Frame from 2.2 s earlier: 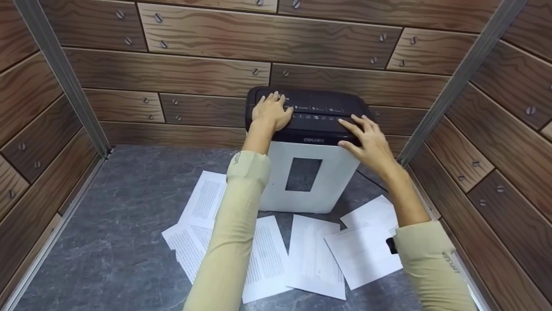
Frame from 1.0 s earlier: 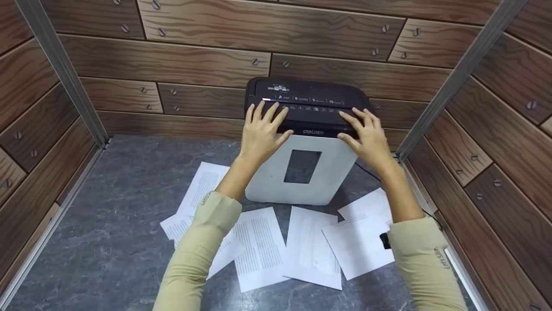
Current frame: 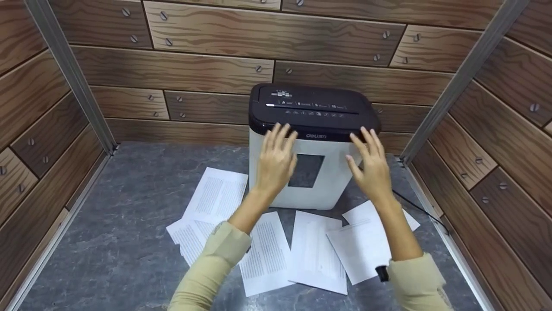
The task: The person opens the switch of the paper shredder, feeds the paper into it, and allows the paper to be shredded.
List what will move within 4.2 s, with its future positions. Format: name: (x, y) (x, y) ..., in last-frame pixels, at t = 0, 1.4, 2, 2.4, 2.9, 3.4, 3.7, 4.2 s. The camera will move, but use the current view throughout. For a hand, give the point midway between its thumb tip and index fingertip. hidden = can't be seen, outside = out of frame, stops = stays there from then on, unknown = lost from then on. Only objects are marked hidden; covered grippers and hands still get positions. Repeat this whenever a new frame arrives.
white printed paper sheet: hidden (358, 243) (352, 241) (339, 238) (332, 215) (328, 208) (321, 206) (317, 203)
left hand: (304, 148) (326, 238) (321, 227) (332, 211) (315, 191) (305, 194) (300, 195) (297, 195)
right hand: (355, 151) (332, 246) (331, 235) (345, 215) (363, 200) (366, 195) (362, 199) (357, 200)

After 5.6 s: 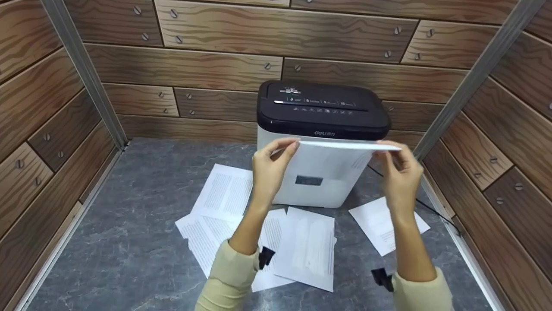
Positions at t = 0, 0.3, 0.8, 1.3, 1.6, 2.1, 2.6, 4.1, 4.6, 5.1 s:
white printed paper sheet: (332, 162) (336, 133) (339, 102) (336, 102) (334, 103) (332, 104) (332, 105) (324, 102) stops
left hand: (305, 146) (309, 117) (305, 96) (304, 101) (304, 102) (304, 106) (304, 106) (299, 126) stops
right hand: (384, 151) (399, 119) (389, 99) (379, 105) (376, 107) (370, 112) (372, 112) (369, 133) stops

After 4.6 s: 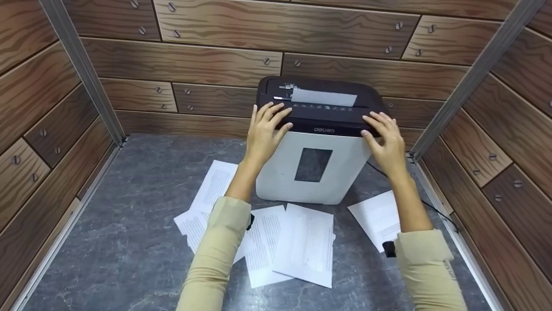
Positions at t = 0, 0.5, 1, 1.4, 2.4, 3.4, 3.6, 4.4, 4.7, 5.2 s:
left hand: (299, 123) (299, 123) (299, 123) (299, 123) (299, 123) (299, 123) (299, 123) (292, 143) (294, 185) (296, 232)

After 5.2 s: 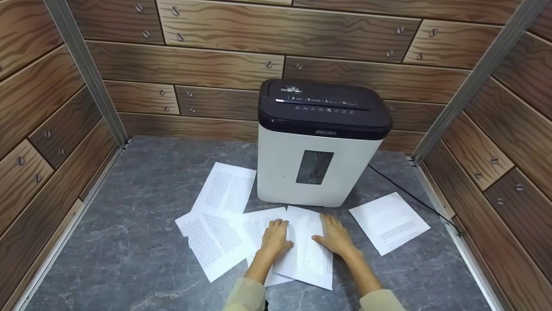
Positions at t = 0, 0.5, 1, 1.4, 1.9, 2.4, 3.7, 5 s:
white printed paper sheet: (306, 246) (306, 240) (306, 227) (307, 222) (308, 215) (310, 208) (328, 162) (345, 109)
left hand: (297, 234) (290, 214) (290, 206) (290, 204) (291, 202) (291, 197) (304, 148) (307, 108)
right hand: (324, 227) (321, 221) (337, 206) (343, 212) (346, 207) (349, 202) (378, 158) (388, 114)

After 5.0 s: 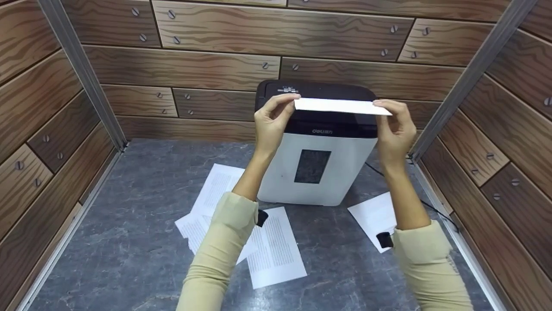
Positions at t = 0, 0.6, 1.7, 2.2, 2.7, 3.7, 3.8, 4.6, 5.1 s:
white printed paper sheet: (336, 106) (333, 104) (317, 105) (317, 105) (317, 105) hidden hidden hidden hidden
left hand: (303, 107) (302, 107) (293, 123) (292, 126) unknown
right hand: (382, 112) (372, 112) (375, 126) (373, 129) stops

